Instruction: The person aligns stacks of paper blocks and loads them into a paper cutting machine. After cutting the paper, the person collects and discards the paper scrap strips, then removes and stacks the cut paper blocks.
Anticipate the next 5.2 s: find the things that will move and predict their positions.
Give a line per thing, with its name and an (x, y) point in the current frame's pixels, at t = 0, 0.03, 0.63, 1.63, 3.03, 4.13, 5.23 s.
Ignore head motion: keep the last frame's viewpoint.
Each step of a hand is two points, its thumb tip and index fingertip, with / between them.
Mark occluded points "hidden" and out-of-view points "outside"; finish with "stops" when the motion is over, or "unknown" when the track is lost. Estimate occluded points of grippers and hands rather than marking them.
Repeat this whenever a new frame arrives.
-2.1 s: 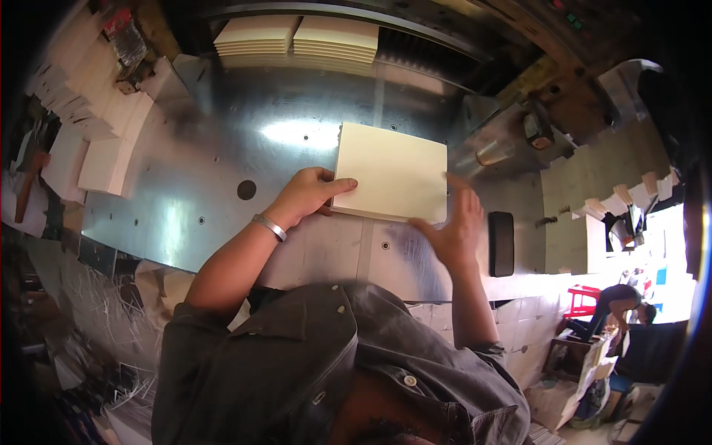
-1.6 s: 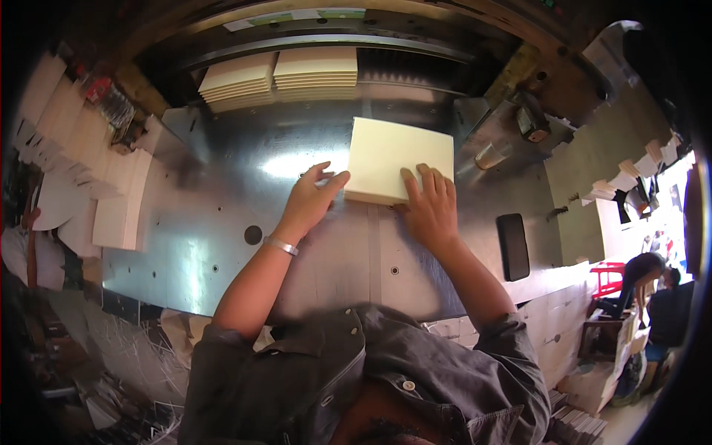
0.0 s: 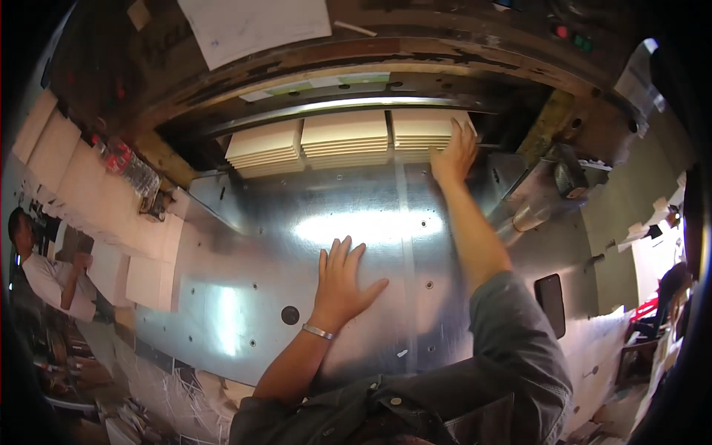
stack of cream paper blocks: (428, 129) (433, 127) (436, 127) (439, 129) (442, 128) hidden (447, 140)
stack of cream paper blocks: (345, 132) (345, 132) (345, 132) (353, 128) (351, 131) hidden (356, 143)
left hand: (387, 282)/(364, 246) (387, 282)/(364, 246) (382, 281)/(362, 246) (345, 159)/(352, 150) (346, 141)/(350, 143) unknown
right hand: (443, 145)/(457, 120) (443, 146)/(464, 127) (416, 143)/(442, 135) (412, 147)/(445, 134) (418, 146)/(449, 135) unknown

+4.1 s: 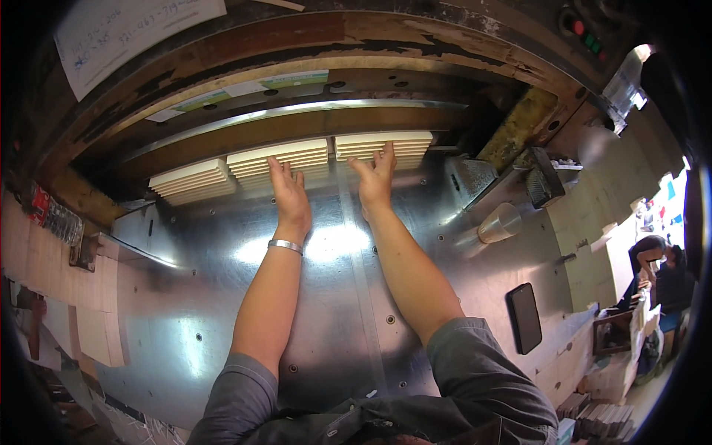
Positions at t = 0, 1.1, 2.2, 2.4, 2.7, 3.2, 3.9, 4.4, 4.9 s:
stack of cream paper blocks: (189, 179) (186, 181) (175, 187) (177, 186) (175, 186) (178, 185) stops

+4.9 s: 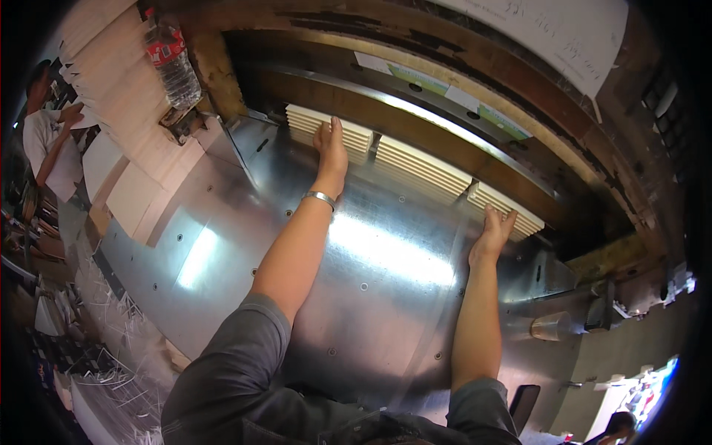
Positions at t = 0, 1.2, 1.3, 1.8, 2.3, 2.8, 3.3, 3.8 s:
left hand: (329, 118)/(325, 120) (430, 165)/(410, 157) (432, 167)/(413, 158) (432, 165)/(414, 159) (431, 164)/(412, 158) (319, 114)/(316, 126) (306, 105)/(323, 125) (357, 239)/(348, 209)
right hand: (488, 205)/(510, 206) (475, 199)/(505, 204) (478, 201)/(508, 206) (476, 204)/(505, 205) (469, 200)/(502, 203) (470, 199)/(504, 203) (472, 198)/(504, 203) (476, 195)/(502, 195)

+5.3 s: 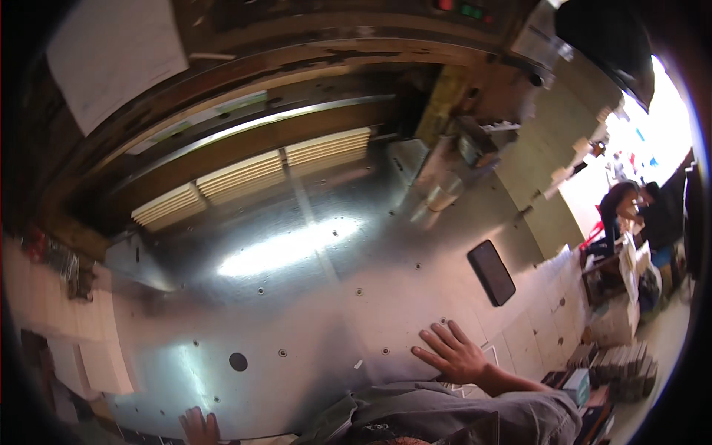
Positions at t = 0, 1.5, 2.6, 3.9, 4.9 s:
bunch of paper scrap strips: hidden (257, 220) (220, 207) (294, 197) (358, 203)
left hand: (237, 439)/(208, 413) (243, 441)/(216, 418) (198, 313)/(164, 304) unknown
right hand: (435, 369)/(413, 350) (432, 364)/(423, 347) (192, 245)/(182, 200) (253, 208)/(262, 171) (342, 182)/(337, 141)

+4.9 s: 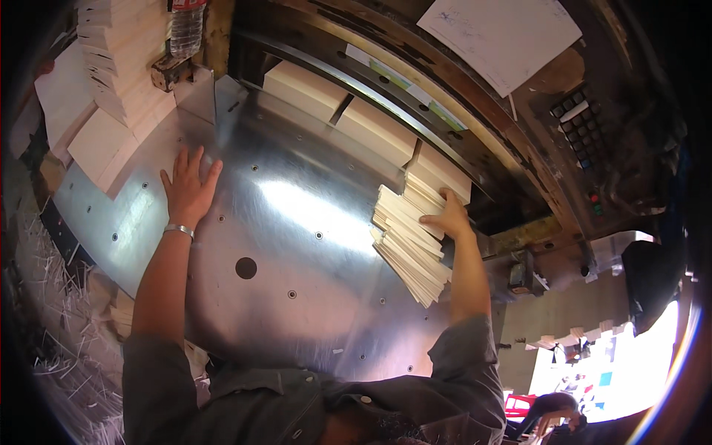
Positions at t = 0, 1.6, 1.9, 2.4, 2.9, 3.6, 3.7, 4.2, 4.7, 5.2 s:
stack of cream paper blocks: (441, 174) (441, 174) (441, 174) (441, 174) (441, 174) (440, 176) (446, 179) (437, 176) (439, 201) (332, 273)
bunch of paper scrap strips: (412, 243) (178, 351) (140, 337) (154, 304) (139, 333) stops
left hand: (218, 166)/(197, 149) (162, 337)/(175, 312) (107, 332)/(119, 309) (130, 299)/(142, 295) (178, 275)/(153, 242) (176, 276)/(158, 247) (178, 273)/(161, 244) (180, 275)/(160, 246) (186, 273)/(165, 244) (164, 287)/(125, 266)
right hand: (421, 219)/(441, 191) (212, 376)/(168, 320) (218, 373)/(177, 312) (374, 294)/(394, 259) (453, 208)/(465, 214) (452, 182)/(466, 201) (457, 183)/(469, 200) (455, 181)/(460, 188) (445, 222)/(450, 216) (368, 288)/(373, 262)

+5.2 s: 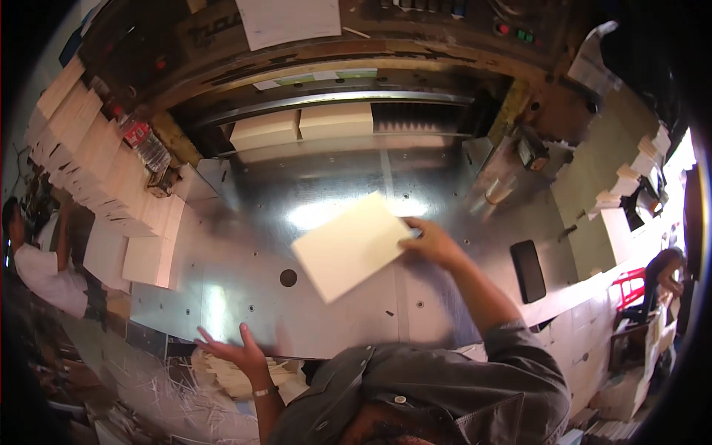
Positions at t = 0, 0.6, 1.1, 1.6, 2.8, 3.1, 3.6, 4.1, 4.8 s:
stack of cream paper blocks: (353, 246) (284, 333) (356, 302) (345, 311) (341, 264) (343, 216) (346, 233) stops
left hand: (239, 327)/(203, 325) (262, 361)/(246, 353) (325, 335)/(295, 291) (340, 331)/(321, 294) (354, 341)/(357, 330) (358, 342)/(356, 332) (360, 341)/(351, 328) (354, 341)/(349, 324) (340, 266)/(333, 247)
right hand: (400, 244)/(396, 221) (334, 328)/(322, 281) (399, 324)/(414, 274) (421, 297)/(406, 265) (388, 270)/(374, 246) (374, 255)/(355, 236) (378, 300)/(357, 279) (383, 197)/(381, 169) (421, 180)/(430, 163)

